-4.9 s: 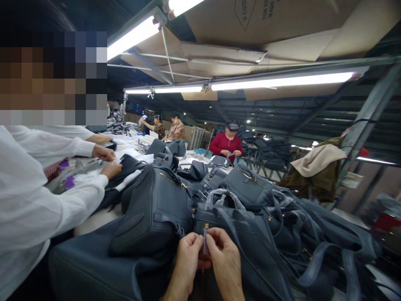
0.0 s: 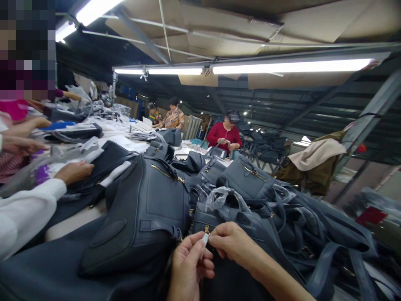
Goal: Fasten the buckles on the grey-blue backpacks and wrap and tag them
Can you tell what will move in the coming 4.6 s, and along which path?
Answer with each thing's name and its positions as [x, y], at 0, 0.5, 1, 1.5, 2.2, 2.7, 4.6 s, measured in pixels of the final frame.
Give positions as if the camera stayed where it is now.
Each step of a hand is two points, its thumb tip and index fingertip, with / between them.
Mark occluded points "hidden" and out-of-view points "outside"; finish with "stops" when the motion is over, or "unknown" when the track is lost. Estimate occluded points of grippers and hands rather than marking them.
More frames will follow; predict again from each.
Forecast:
left hand: [204, 236]/[204, 235] [208, 238]/[200, 233] [201, 232]/[194, 229] [207, 238]/[196, 237] [206, 244]/[211, 243] [206, 244]/[205, 236] unknown
right hand: [212, 241]/[216, 253] [212, 241]/[210, 236] [216, 236]/[216, 243] [207, 233]/[218, 245] [210, 226]/[213, 239] [210, 226]/[212, 239] unknown

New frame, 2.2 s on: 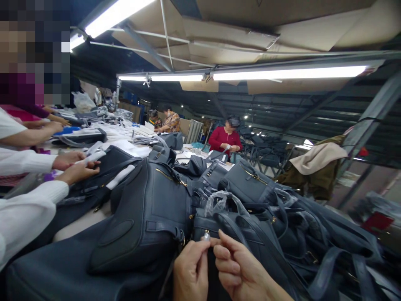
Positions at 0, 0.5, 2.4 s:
left hand: [209, 246]/[214, 245] [209, 246]/[208, 238] unknown

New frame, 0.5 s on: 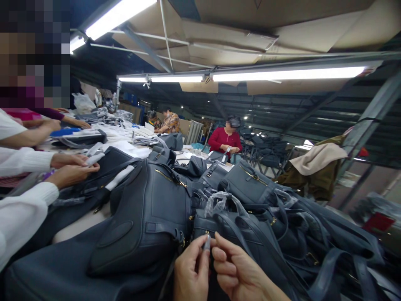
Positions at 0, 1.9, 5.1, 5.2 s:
grey-blue backpack with gold zipper and buckles: [149, 216] [149, 216] [186, 199] [184, 202]

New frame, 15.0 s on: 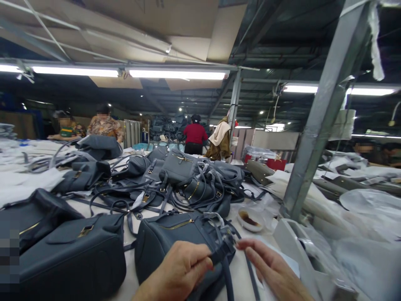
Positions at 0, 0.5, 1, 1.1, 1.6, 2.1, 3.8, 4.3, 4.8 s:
grey-blue backpack with gold zipper and buckles: [179, 251] [184, 244] [184, 239] [182, 238] [184, 234] [180, 233] [172, 218] [167, 218] [168, 220]
white wrapping paper sheet: hidden hidden hidden [221, 238] [212, 228] hidden hidden hidden [217, 247]
left hand: [211, 261]/[201, 280] [184, 271]/[190, 252] [142, 281]/[164, 263] [144, 279]/[165, 263] [147, 241]/[159, 244] [144, 220]/[158, 217] [161, 218]/[161, 217] [164, 201]/[167, 207] [186, 195]/[187, 211]

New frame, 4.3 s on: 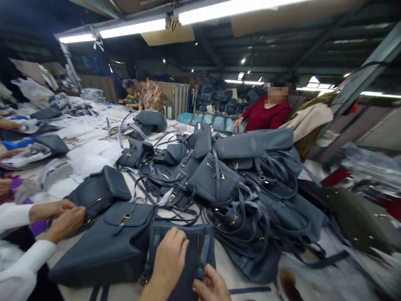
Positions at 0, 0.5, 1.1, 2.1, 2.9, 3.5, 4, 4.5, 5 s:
grey-blue backpack with gold zipper and buckles: [182, 263] [179, 279] [179, 281] [180, 275] [186, 271] stops
white wrapping paper sheet: hidden outside outside [216, 289] [220, 288] [217, 290] [223, 290] [222, 283] [219, 276]
left hand: [183, 237]/[186, 242] [208, 251]/[205, 263] [215, 266]/[207, 279] [210, 275]/[209, 276] [220, 267]/[218, 269] [222, 263]/[215, 269] [223, 261]/[219, 265] stops
right hand: [192, 277]/[194, 276] [226, 281]/[227, 298] [233, 265]/[225, 262] [219, 267]/[212, 262] [225, 289]/[217, 267] outside/[221, 268] [241, 277]/[223, 266] [224, 282]/[218, 285] [220, 267]/[217, 284]

